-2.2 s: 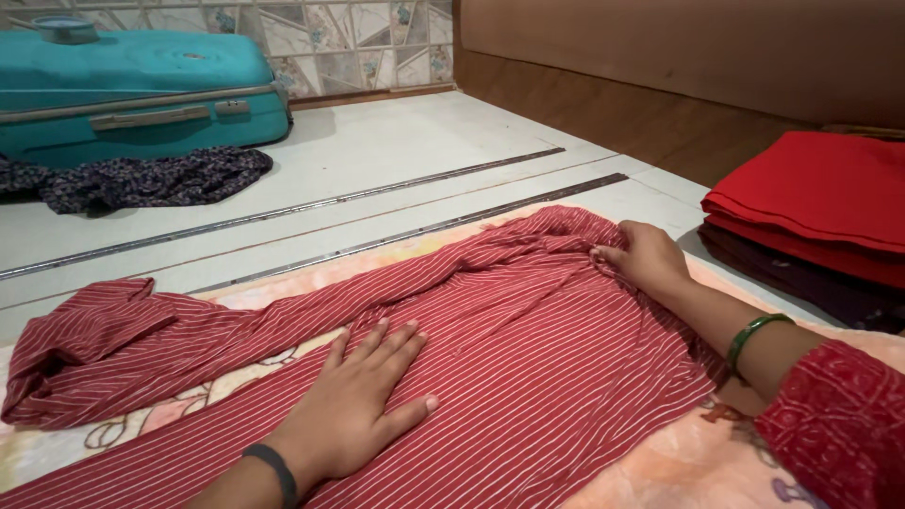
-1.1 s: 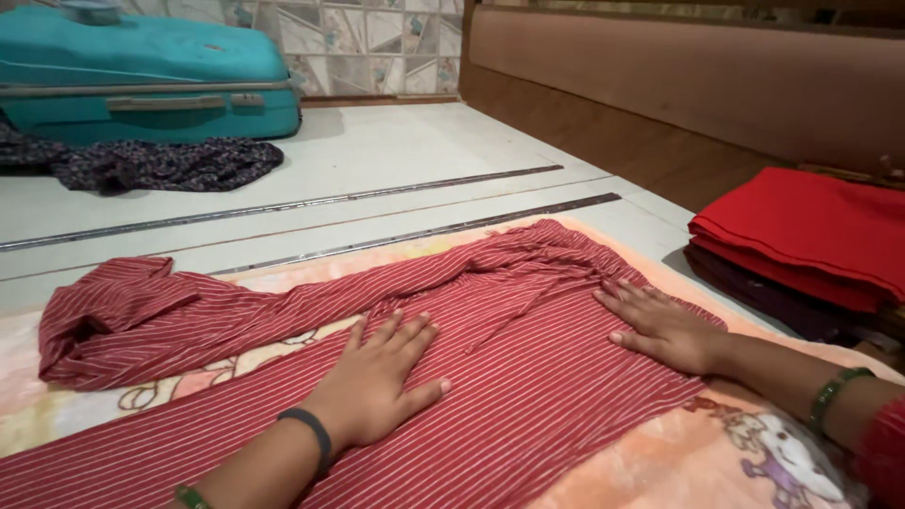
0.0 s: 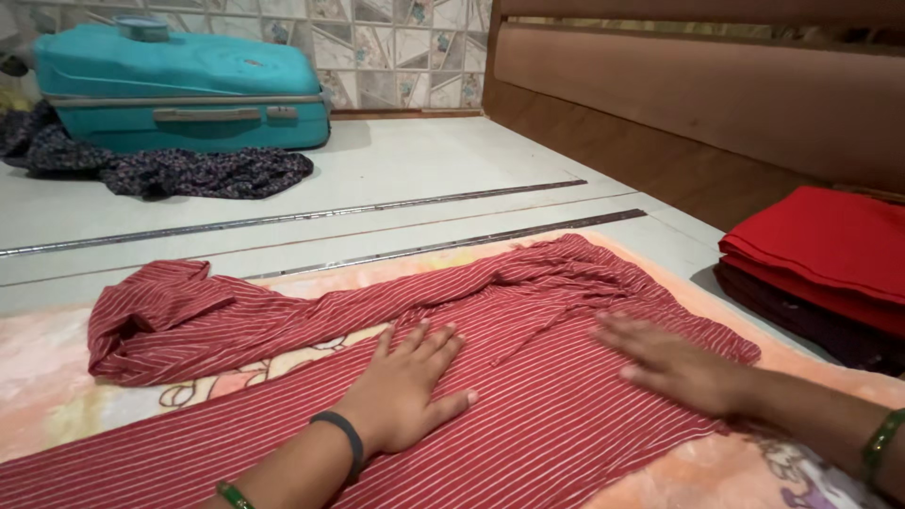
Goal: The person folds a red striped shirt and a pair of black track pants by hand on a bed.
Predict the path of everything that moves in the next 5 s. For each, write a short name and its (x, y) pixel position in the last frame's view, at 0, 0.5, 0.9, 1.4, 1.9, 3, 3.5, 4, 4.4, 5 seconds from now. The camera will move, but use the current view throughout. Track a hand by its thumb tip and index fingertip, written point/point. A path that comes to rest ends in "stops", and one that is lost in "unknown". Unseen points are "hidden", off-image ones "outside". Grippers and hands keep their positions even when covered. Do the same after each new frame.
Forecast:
red striped garment: (467, 368) (461, 370) (470, 372) (466, 367) (467, 374) (470, 385) (456, 396) (414, 412) (326, 460) (330, 446)
left hand: (473, 394)/(457, 334) (474, 393)/(458, 334) (477, 394)/(459, 333) (472, 396)/(457, 336) (467, 407)/(442, 385) (375, 479)/(386, 451) outside/(410, 497) outside/(407, 497) (282, 414)/(279, 407) (211, 422)/(213, 405)
right hand: (619, 364)/(593, 327) (578, 246)/(569, 241) (556, 242)/(544, 238) (657, 241)/(646, 237) (670, 282)/(660, 277) (721, 289)/(706, 297) (724, 354)/(714, 331) (682, 333)/(686, 322) (442, 450)/(451, 424) outside/(381, 495)

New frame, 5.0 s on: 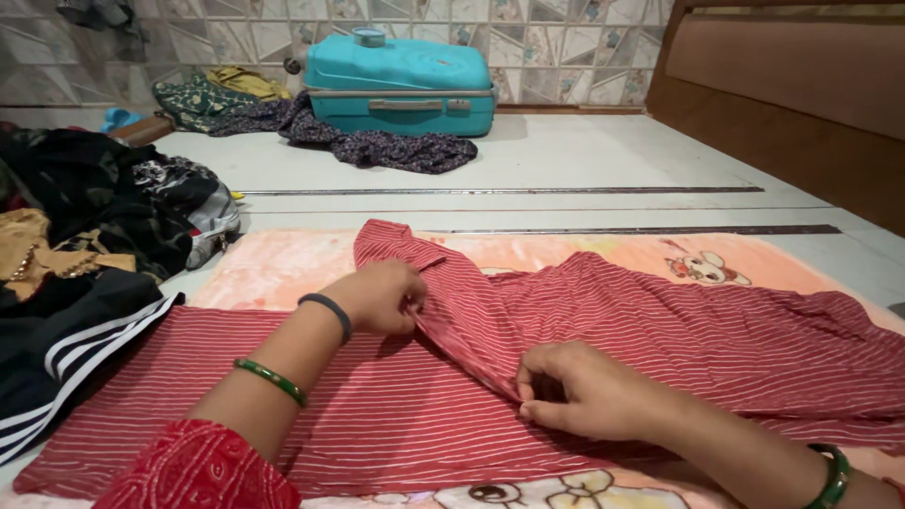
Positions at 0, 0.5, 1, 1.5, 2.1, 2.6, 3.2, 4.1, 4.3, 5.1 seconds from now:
red striped garment: (481, 368) (496, 367) (494, 377) (503, 379) (487, 383) (476, 379) (463, 380) (384, 372) (384, 369) (444, 362)
left hand: (404, 324)/(406, 313) (371, 315)/(381, 305) (181, 341)/(186, 340) (114, 374)/(116, 356) (82, 462)/(107, 439) (155, 362)/(162, 354) (178, 363)/(137, 372) (79, 467)/(51, 469) (59, 469)/(31, 464) (116, 386)/(84, 379)
right hand: (521, 419)/(533, 399) (543, 416)/(537, 397) (567, 437)/(544, 417) (582, 432)/(562, 416) (578, 479)/(578, 464) (558, 480)/(564, 462) (515, 478)/(525, 465) (303, 492)/(307, 473) (299, 482)/(302, 469) (312, 434)/(319, 412)

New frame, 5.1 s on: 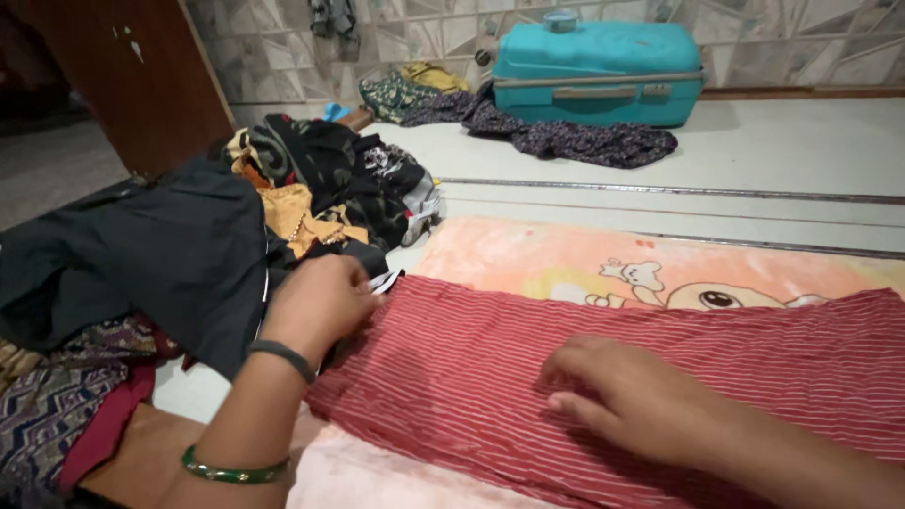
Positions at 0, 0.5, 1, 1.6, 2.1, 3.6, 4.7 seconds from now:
red striped garment: (693, 375) (707, 380) (711, 378) (712, 385) (717, 389) (731, 408) (731, 408)
left hand: (369, 321)/(347, 310) (414, 299)/(379, 292) (414, 301)/(387, 303) (427, 308)/(414, 283) (407, 282)/(396, 278) (650, 345)/(657, 291) outside/(862, 306)
right hand: (549, 413)/(546, 392) (556, 405)/(549, 332) (557, 407)/(555, 338) (555, 406)/(552, 339) (551, 428)/(545, 341) (780, 460)/(731, 401) outside

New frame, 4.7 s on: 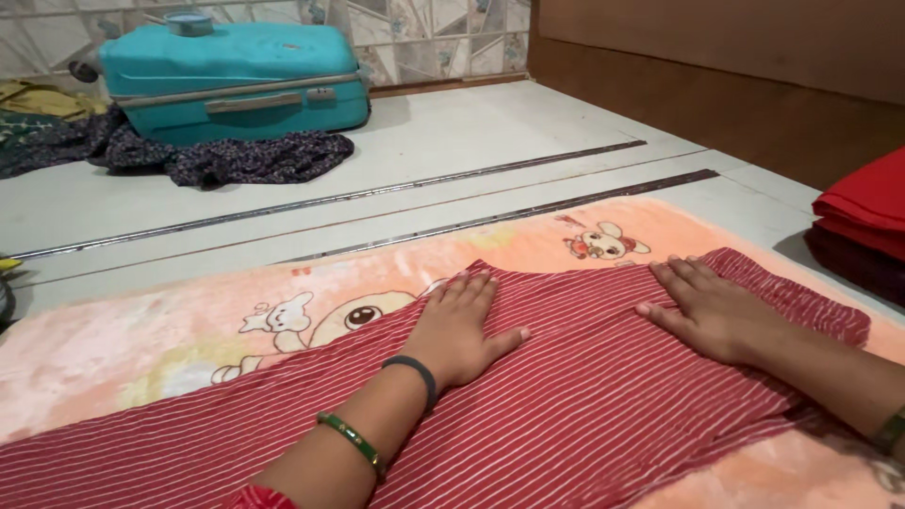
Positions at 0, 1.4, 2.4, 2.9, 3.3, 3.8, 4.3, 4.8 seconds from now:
left hand: (526, 331)/(491, 276) (504, 319)/(493, 275) (488, 314)/(483, 275) (696, 324)/(652, 272) (433, 357)/(409, 307) (159, 400)/(135, 348) (285, 477)/(281, 384) outside/(12, 458)
right hand: (639, 308)/(659, 262) (533, 461)/(524, 342) (686, 325)/(667, 271) (681, 329)/(665, 271) (686, 325)/(667, 270) (642, 301)/(643, 265) (444, 340)/(436, 284) (456, 335)/(450, 279)

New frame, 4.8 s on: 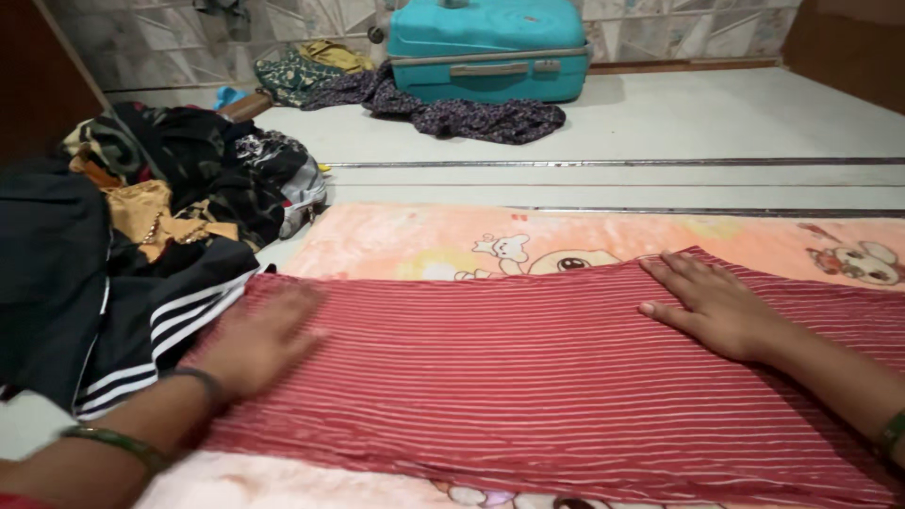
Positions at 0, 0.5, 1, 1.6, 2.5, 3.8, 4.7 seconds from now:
left hand: (328, 340)/(325, 294) (447, 341)/(435, 306) (354, 448)/(355, 338) (468, 360)/(469, 293) (316, 312)/(301, 263) (381, 452)/(430, 324) (361, 473)/(422, 336)
right hand: (647, 310)/(649, 259) (601, 365)/(586, 293) (567, 477)/(540, 350) (565, 467)/(543, 349) (567, 464)/(537, 348) (464, 458)/(443, 361) outside

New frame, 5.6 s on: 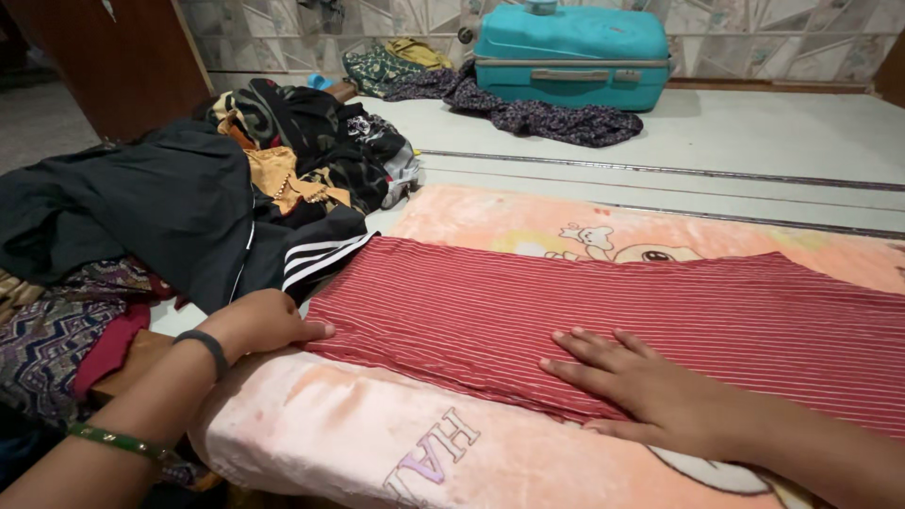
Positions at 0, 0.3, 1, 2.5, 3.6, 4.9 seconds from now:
red striped garment: (643, 328) (638, 326) (650, 337) (787, 378) (881, 413) (841, 410)
left hand: (332, 334)/(291, 342) (314, 337)/(289, 342) (328, 302)/(323, 313) (730, 340)/(741, 258) (733, 454)/(756, 432) (852, 387)/(788, 303)
right hand: (589, 427)/(549, 358) (586, 430)/(539, 372) (586, 419)/(547, 366) (661, 283)/(637, 291) outside outside

